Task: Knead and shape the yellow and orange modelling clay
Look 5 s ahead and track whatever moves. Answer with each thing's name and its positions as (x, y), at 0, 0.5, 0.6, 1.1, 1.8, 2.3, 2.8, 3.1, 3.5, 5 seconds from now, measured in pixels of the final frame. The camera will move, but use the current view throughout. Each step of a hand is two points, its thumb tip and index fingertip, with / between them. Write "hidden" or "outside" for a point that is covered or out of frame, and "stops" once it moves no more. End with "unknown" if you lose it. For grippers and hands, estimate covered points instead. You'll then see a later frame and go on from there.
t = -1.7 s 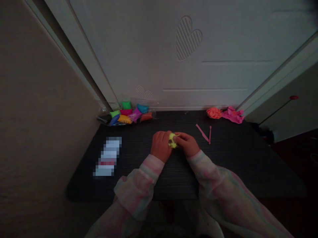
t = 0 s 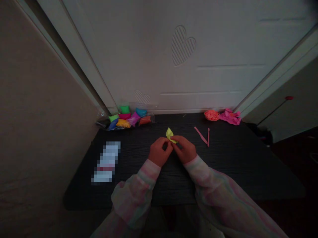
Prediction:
left hand: (170, 143)/(171, 144) (166, 141)/(167, 143) (166, 140)/(166, 142) (168, 143)/(170, 144) (168, 143)/(169, 145) (168, 144)/(169, 146) (168, 143)/(168, 140) (168, 143)/(169, 138) (167, 141)/(170, 135) (169, 142)/(171, 139)
right hand: (173, 143)/(169, 139) (172, 144)/(169, 141) (172, 144)/(169, 140) (172, 144)/(169, 138) (173, 144)/(170, 140) (172, 145)/(171, 141) (173, 145)/(171, 140) (173, 145)/(172, 138) (176, 143)/(172, 139) (172, 147)/(173, 132)

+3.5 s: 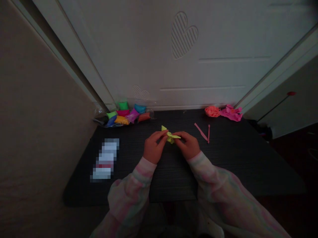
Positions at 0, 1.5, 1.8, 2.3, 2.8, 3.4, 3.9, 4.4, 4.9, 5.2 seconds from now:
yellow clay packet: (167, 135) (169, 132) (169, 134) (169, 136) (169, 140) (162, 135) (163, 139) (153, 133) (149, 131) (150, 132)
left hand: (167, 138)/(169, 131) (169, 139)/(171, 136) (170, 139)/(170, 136) (166, 136)/(168, 134) (172, 144)/(173, 135) (167, 138)/(166, 131) (170, 144)/(170, 138) (159, 135)/(157, 133) (151, 134)/(149, 126) (151, 135)/(150, 127)
right hand: (176, 140)/(172, 136) (171, 144)/(173, 129) (173, 141)/(172, 139) (171, 142)/(172, 134) (175, 137)/(175, 135) (183, 132)/(184, 127) (173, 141)/(170, 137) (194, 126)/(192, 123) (170, 143)/(167, 133) (169, 140)/(167, 132)

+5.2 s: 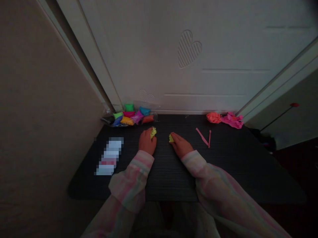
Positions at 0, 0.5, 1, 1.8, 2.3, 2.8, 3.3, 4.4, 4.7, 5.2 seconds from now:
yellow clay lump: (171, 139) (176, 136) (178, 138) (178, 137) (177, 137) (173, 138) (170, 139) (223, 158) (193, 130) (168, 132)
yellow clay packet: (153, 133) (151, 132) (148, 132) (148, 131) (145, 130) (143, 131) stops
left hand: (153, 137)/(153, 128) (151, 136)/(151, 128) (149, 136)/(147, 128) (143, 136)/(148, 130) (145, 135)/(147, 127) (175, 142)/(174, 136) (170, 136)/(168, 139) (193, 180)/(202, 140) (179, 140)/(180, 122) (171, 134)/(170, 128)
right hand: (171, 143)/(169, 134) (177, 135)/(176, 133) (182, 133)/(178, 133) (180, 134)/(178, 133) (179, 136)/(178, 132) (177, 137)/(177, 135) (170, 143)/(171, 135) (282, 159)/(257, 139) (210, 135)/(209, 127) (174, 134)/(171, 129)

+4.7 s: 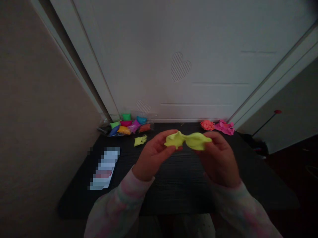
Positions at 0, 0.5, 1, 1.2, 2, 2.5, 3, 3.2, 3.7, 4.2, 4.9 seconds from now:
yellow clay lump: (187, 140) (165, 141) (165, 144) (166, 145) (163, 144) (161, 145) (157, 148) (155, 147) (155, 146) (161, 148) hidden
left hand: (175, 150)/(175, 132) (168, 143)/(167, 137) (168, 144)/(168, 141) (168, 145)/(169, 141) (164, 148)/(165, 138) (156, 138)/(164, 137) (153, 136)/(158, 142) (152, 135)/(154, 144) (154, 135)/(157, 140) (163, 140)/(160, 133) (177, 147)/(180, 147)
right hand: (203, 144)/(202, 136) (171, 143)/(167, 138) (170, 147)/(165, 139) (168, 150)/(165, 138) (167, 148)/(166, 140) (168, 147)/(165, 140) (161, 150)/(157, 144) (162, 151)/(158, 145) (168, 146)/(165, 140) (167, 148)/(165, 140) (177, 143)/(174, 136)

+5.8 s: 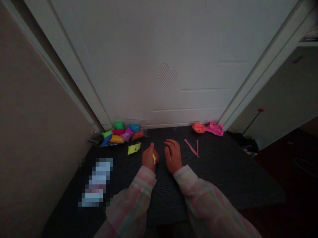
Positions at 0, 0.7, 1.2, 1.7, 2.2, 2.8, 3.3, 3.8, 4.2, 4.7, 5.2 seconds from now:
yellow clay lump: (154, 158) (159, 147) (159, 146) (161, 147) (172, 155) (173, 157) (169, 155) (171, 158) (172, 156) (163, 153) (156, 154)
left hand: (153, 143)/(154, 154) (159, 148)/(158, 144) (164, 150)/(163, 145) (165, 151)/(166, 145) (166, 156)/(171, 152) (163, 149)/(167, 149) (165, 150)/(167, 146) (170, 154)/(171, 149) (174, 158)/(174, 151) (162, 150)/(166, 146) (157, 147)/(160, 149)
right hand: (167, 149)/(164, 143) (167, 149)/(164, 144) (165, 150)/(162, 145) (164, 150)/(160, 144) (172, 145)/(172, 153) (173, 144)/(175, 154) (173, 145)/(169, 147) (173, 145)/(169, 143) (176, 144)/(170, 142) stops

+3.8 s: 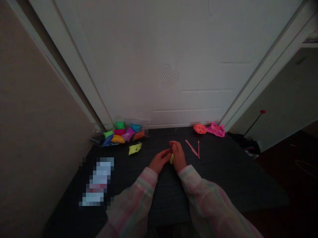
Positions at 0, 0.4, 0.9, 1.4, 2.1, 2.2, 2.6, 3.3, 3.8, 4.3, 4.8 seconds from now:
yellow clay lump: (172, 158) (173, 157) (164, 153) (157, 154) (156, 156) (155, 157) (154, 159) (155, 159) (156, 159) (158, 156) (154, 155)
left hand: (171, 155)/(173, 149) (175, 159)/(176, 151) (163, 150)/(168, 146) (159, 147)/(161, 149) (157, 145)/(160, 150) (157, 144)/(159, 152) (157, 144)/(156, 157) (157, 145)/(155, 157) (160, 147)/(157, 155) (163, 148)/(161, 148) (158, 145)/(157, 152)

